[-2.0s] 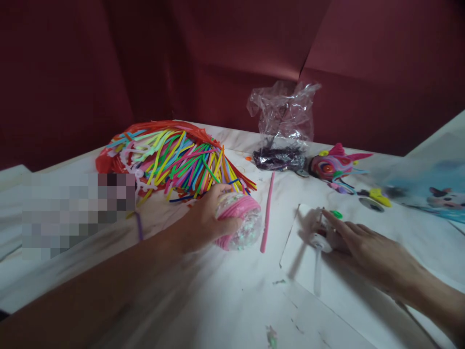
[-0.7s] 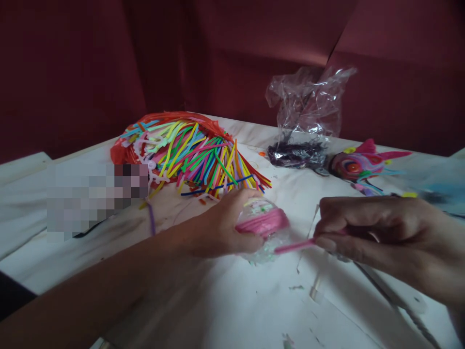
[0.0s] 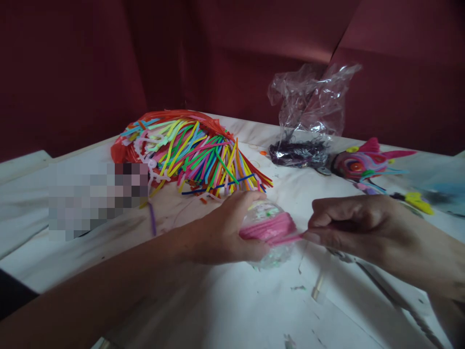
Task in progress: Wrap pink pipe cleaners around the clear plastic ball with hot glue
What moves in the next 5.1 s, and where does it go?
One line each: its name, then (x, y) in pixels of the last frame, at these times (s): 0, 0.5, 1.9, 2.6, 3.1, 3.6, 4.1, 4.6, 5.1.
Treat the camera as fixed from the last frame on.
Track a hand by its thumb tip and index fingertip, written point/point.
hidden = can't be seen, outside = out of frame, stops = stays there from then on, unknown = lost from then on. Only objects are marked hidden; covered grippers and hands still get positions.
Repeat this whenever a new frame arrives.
left hand: (268, 254)/(262, 198) (276, 252)/(265, 198) (272, 253)/(269, 200) (269, 251)/(270, 201) (273, 256)/(266, 197) (275, 252)/(266, 196) (279, 256)/(275, 203) (294, 265)/(270, 196) (273, 241)/(271, 203)
right hand: (309, 230)/(313, 250) (307, 231)/(312, 249) (304, 229)/(316, 250) (305, 230)/(313, 249) (302, 231)/(310, 250) (302, 231)/(312, 249) (303, 232)/(311, 252) (307, 231)/(311, 254) (302, 236)/(300, 259)

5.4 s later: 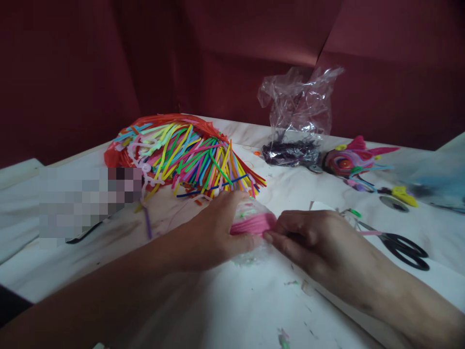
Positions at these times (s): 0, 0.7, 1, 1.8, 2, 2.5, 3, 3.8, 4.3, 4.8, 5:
pink pipe cleaner: (369, 234) (383, 237) (383, 240) (387, 241) (389, 240) (389, 239) (390, 238) (391, 239) (392, 242) (388, 240) (388, 240)
left hand: (262, 239)/(256, 203) (264, 266)/(266, 210) (252, 273)/(255, 192) (258, 245)/(257, 196) (252, 237)/(250, 195) (244, 240)/(256, 199) (242, 240)/(254, 200) (243, 241)/(252, 200) (244, 244)/(253, 198) stops
right hand: (280, 232)/(279, 252) (279, 232)/(286, 253) (277, 230)/(286, 249) (280, 228)/(290, 247) (279, 227)/(290, 246) (281, 226)/(291, 248) (279, 228)/(287, 247) (280, 229)/(288, 249) (275, 229)/(284, 245) (273, 236)/(287, 250) (271, 236)/(284, 250)

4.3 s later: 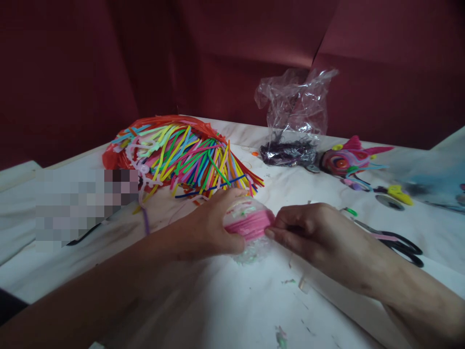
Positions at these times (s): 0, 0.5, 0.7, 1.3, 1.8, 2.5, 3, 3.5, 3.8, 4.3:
pink pipe cleaner: (383, 238) (380, 236) (380, 236) (390, 235) (272, 234) (272, 236) (275, 229) (270, 231) (268, 236) (271, 234)
left hand: (241, 242)/(250, 197) (243, 241)/(255, 200) (244, 243)/(252, 198) (240, 241)/(255, 202) (239, 243)/(256, 205) (257, 223)/(258, 198) (255, 221)/(257, 195) unknown
right hand: (272, 227)/(281, 242) (271, 235)/(284, 248) (269, 234)/(281, 248) (272, 233)/(284, 249) (277, 234)/(296, 249) (269, 227)/(298, 240) (279, 227)/(298, 241) (272, 231)/(289, 246) (271, 234)/(286, 249) (276, 234)/(285, 250)

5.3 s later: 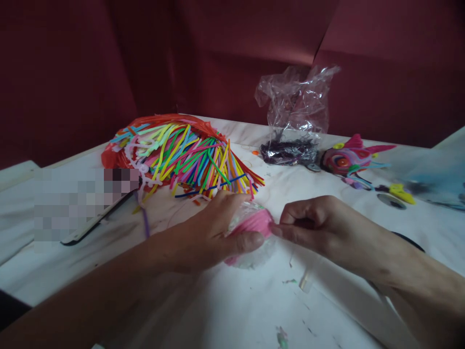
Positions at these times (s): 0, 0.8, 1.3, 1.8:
pink pipe cleaner: (270, 228) (270, 234) (313, 218) (326, 189)
left hand: (266, 237)/(260, 205) (247, 245)/(257, 210) (241, 244)/(250, 206) (251, 225)/(247, 192)
right hand: (279, 229)/(293, 245) (278, 231)/(294, 248) (304, 214)/(286, 214) (274, 242)/(270, 216)

